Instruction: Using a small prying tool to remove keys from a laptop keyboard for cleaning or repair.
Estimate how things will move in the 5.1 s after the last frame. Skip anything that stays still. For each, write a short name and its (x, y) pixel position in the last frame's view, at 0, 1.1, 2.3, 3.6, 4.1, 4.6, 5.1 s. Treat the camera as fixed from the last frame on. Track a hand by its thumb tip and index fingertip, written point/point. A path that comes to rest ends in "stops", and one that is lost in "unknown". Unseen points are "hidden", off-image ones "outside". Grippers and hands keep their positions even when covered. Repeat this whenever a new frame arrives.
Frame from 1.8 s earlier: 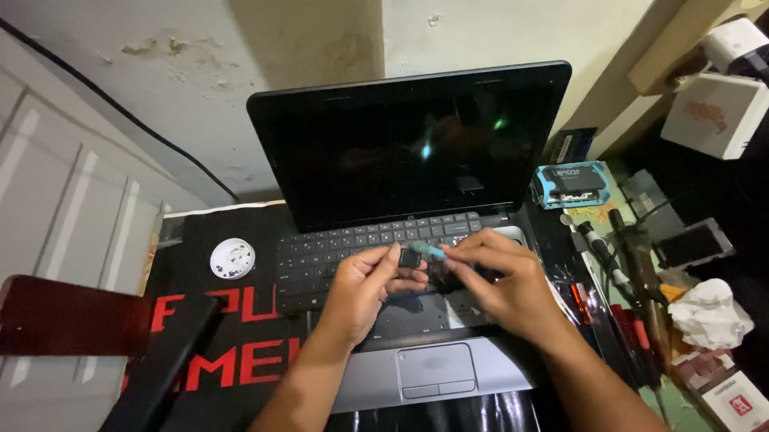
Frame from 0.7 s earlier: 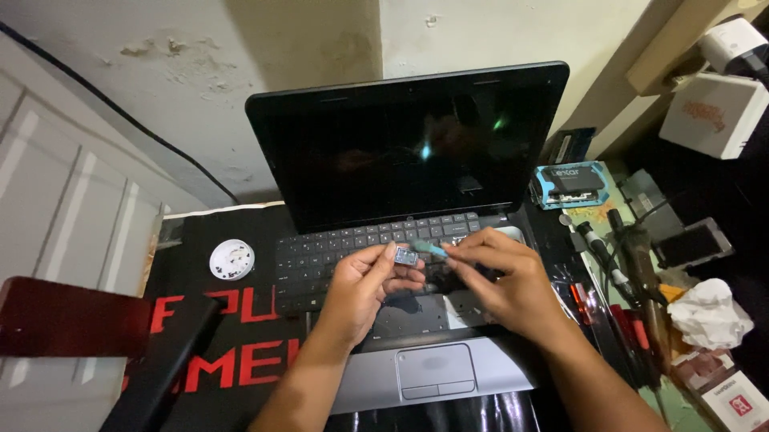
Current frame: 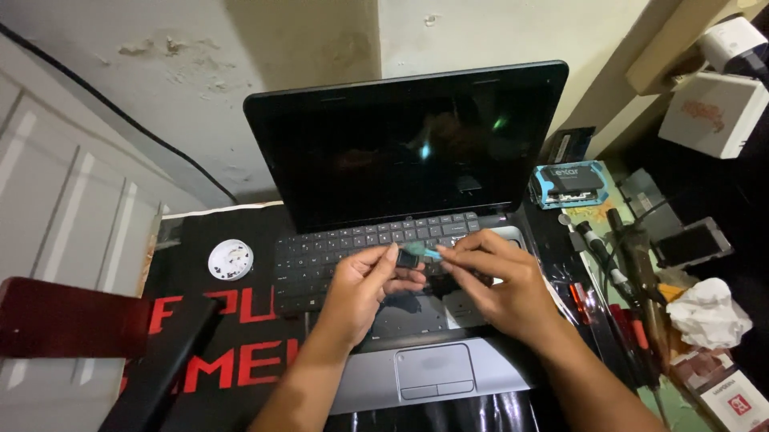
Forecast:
blue toothbrush: (433, 254) (437, 262) (459, 272) (446, 254) (436, 258) stops
black keycap: (407, 259) (406, 256) (428, 275) (412, 260) (402, 255) stops
left hand: (395, 248)/(415, 251) (396, 246)/(417, 246) (421, 274)/(427, 265) (408, 271)/(407, 248) (402, 264)/(397, 238) (399, 265)/(397, 244) (401, 265)/(399, 244)
right hand: (445, 260)/(436, 254) (449, 267)/(442, 262) (438, 283)/(436, 271) (454, 265)/(446, 252) (443, 267)/(435, 256) stops

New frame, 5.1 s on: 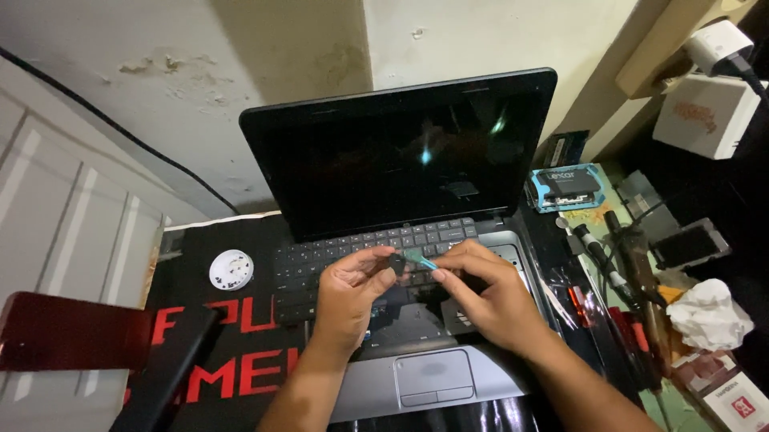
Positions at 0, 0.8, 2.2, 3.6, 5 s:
blue toothbrush: (430, 264) (429, 269) (436, 256) (494, 247) (489, 245)
black keycap: (396, 262) (395, 263) (402, 255) (410, 259) (414, 265)
left hand: (396, 272)/(394, 251) (396, 270)/(392, 249) (400, 269)/(398, 244) (403, 266)/(402, 250) (414, 274)/(419, 257)
right hand: (436, 277)/(427, 265) (434, 280)/(424, 273) (440, 272)/(431, 259) (469, 253)/(461, 246) (455, 258)/(456, 256)

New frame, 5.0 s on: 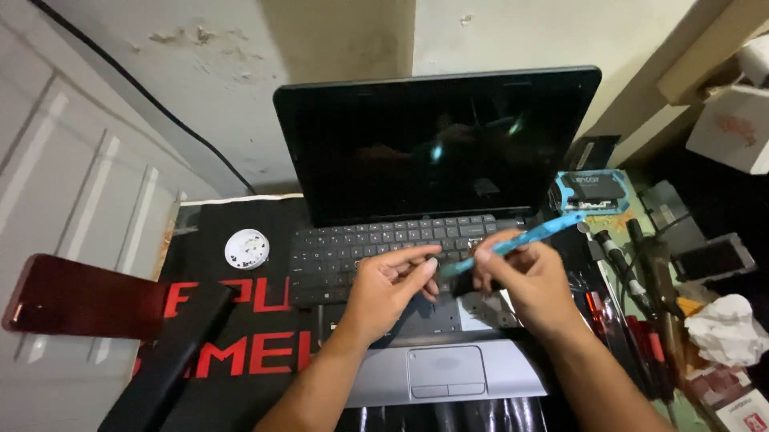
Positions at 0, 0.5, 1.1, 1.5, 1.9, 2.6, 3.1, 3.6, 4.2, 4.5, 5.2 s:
left hand: (436, 266)/(441, 250) (432, 266)/(437, 250) (429, 263)/(434, 249) (429, 264)/(435, 250) (432, 265)/(435, 252) (431, 266)/(435, 249) (431, 266)/(427, 229) (431, 268)/(428, 230) (431, 269)/(428, 232) (433, 270)/(434, 248) (427, 263)/(429, 246)
right hand: (478, 253)/(478, 251) (476, 260)/(477, 253) (473, 248)/(469, 248) (481, 246)/(479, 245) (472, 251)/(473, 248) (476, 255)/(476, 252) (484, 241)/(480, 240) (493, 236)/(488, 235) (481, 248)/(479, 245) (484, 244)/(479, 241) (488, 244)/(491, 236)

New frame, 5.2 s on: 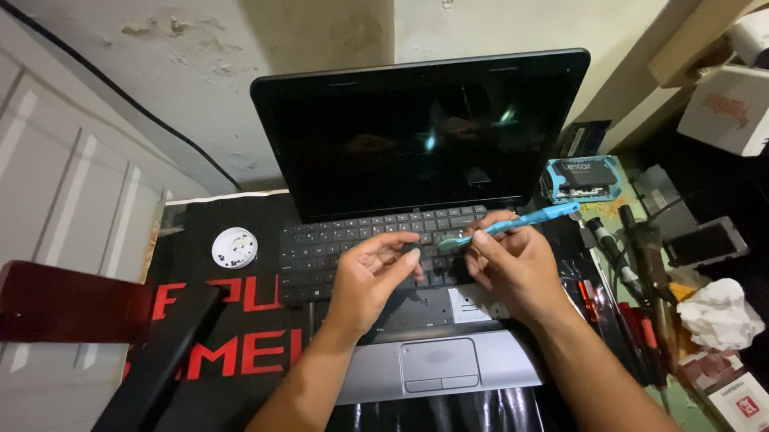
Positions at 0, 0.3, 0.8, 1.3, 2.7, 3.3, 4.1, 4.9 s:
blue toothbrush: (508, 224) (501, 226) (502, 228) (494, 233) (516, 220) (516, 219) (487, 237) (512, 225)
left hand: (416, 258)/(418, 240) (412, 251)/(422, 241) (415, 252)/(416, 244) (417, 252)/(417, 232) (413, 255)/(412, 216) (412, 255)/(411, 218) (414, 256)/(415, 222) (425, 262)/(422, 236)
right hand: (478, 236)/(481, 228) (469, 239)/(474, 228) (472, 243)/(473, 236) (459, 256)/(465, 237) (484, 236)/(491, 225) (483, 233)/(491, 222) (453, 259)/(461, 244) (479, 235)/(488, 224)

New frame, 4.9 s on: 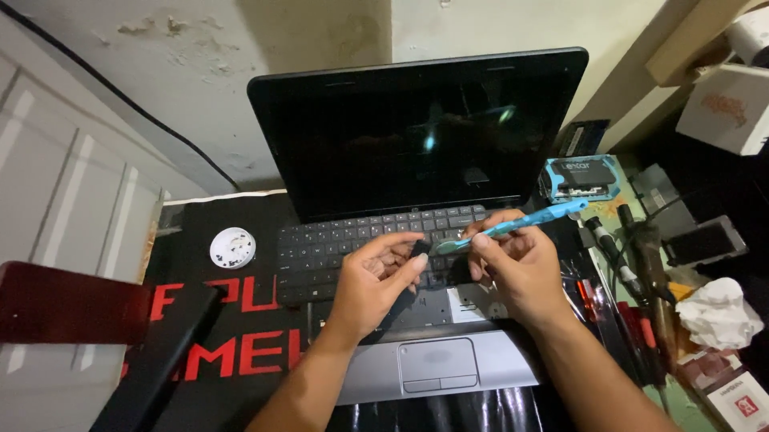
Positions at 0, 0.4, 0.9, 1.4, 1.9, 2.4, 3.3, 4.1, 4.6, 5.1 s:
blue toothbrush: (511, 224) (509, 224) (491, 232) (509, 218) (495, 228) (494, 226) (492, 231) (494, 230) (493, 226) (512, 242)
left hand: (423, 262)/(420, 236) (426, 266)/(425, 247) (409, 253)/(421, 244) (411, 252)/(427, 252) (410, 249)/(425, 246) (408, 253)/(404, 215) (411, 253)/(406, 215) (411, 253)/(408, 217) (412, 255)/(410, 217) (421, 260)/(411, 222)
right hand: (477, 235)/(486, 223) (479, 233)/(486, 222) (464, 253)/(468, 229) (473, 240)/(486, 212) (458, 254)/(467, 225) (459, 254)/(468, 223) (455, 258)/(465, 226) (456, 263)/(468, 227) (459, 257)/(468, 226) (470, 245)/(487, 238)

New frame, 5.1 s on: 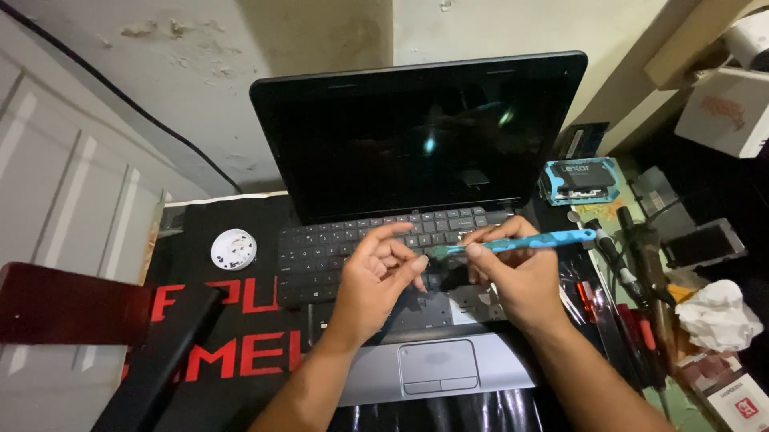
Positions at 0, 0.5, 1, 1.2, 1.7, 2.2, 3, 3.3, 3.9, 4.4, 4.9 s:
blue toothbrush: (512, 244) (506, 236) (440, 260) (434, 299) (430, 307) (440, 307) stops
black keycap: (429, 258) (396, 237) (389, 230) (380, 225) (411, 235) (423, 246) (438, 264) (443, 269) (432, 259) (480, 235) (502, 205)
left hand: (421, 261)/(411, 224) (384, 238)/(386, 220) (375, 230)/(383, 225) (366, 228)/(373, 223) (408, 247)/(400, 236) (421, 258)/(413, 239) (435, 269)/(435, 262) (445, 282)/(440, 270) (428, 264)/(430, 252) (418, 253)/(417, 235) (299, 208)/(287, 199)
right hand: (470, 247)/(487, 240) (467, 258)/(481, 233) (453, 290)/(439, 276) (451, 321)/(443, 307) (448, 320)/(442, 306) (451, 274)/(449, 259) (445, 260)/(442, 260) (444, 264)/(443, 265) (439, 269)/(437, 257) (489, 243)/(500, 246) (500, 216)/(506, 201)

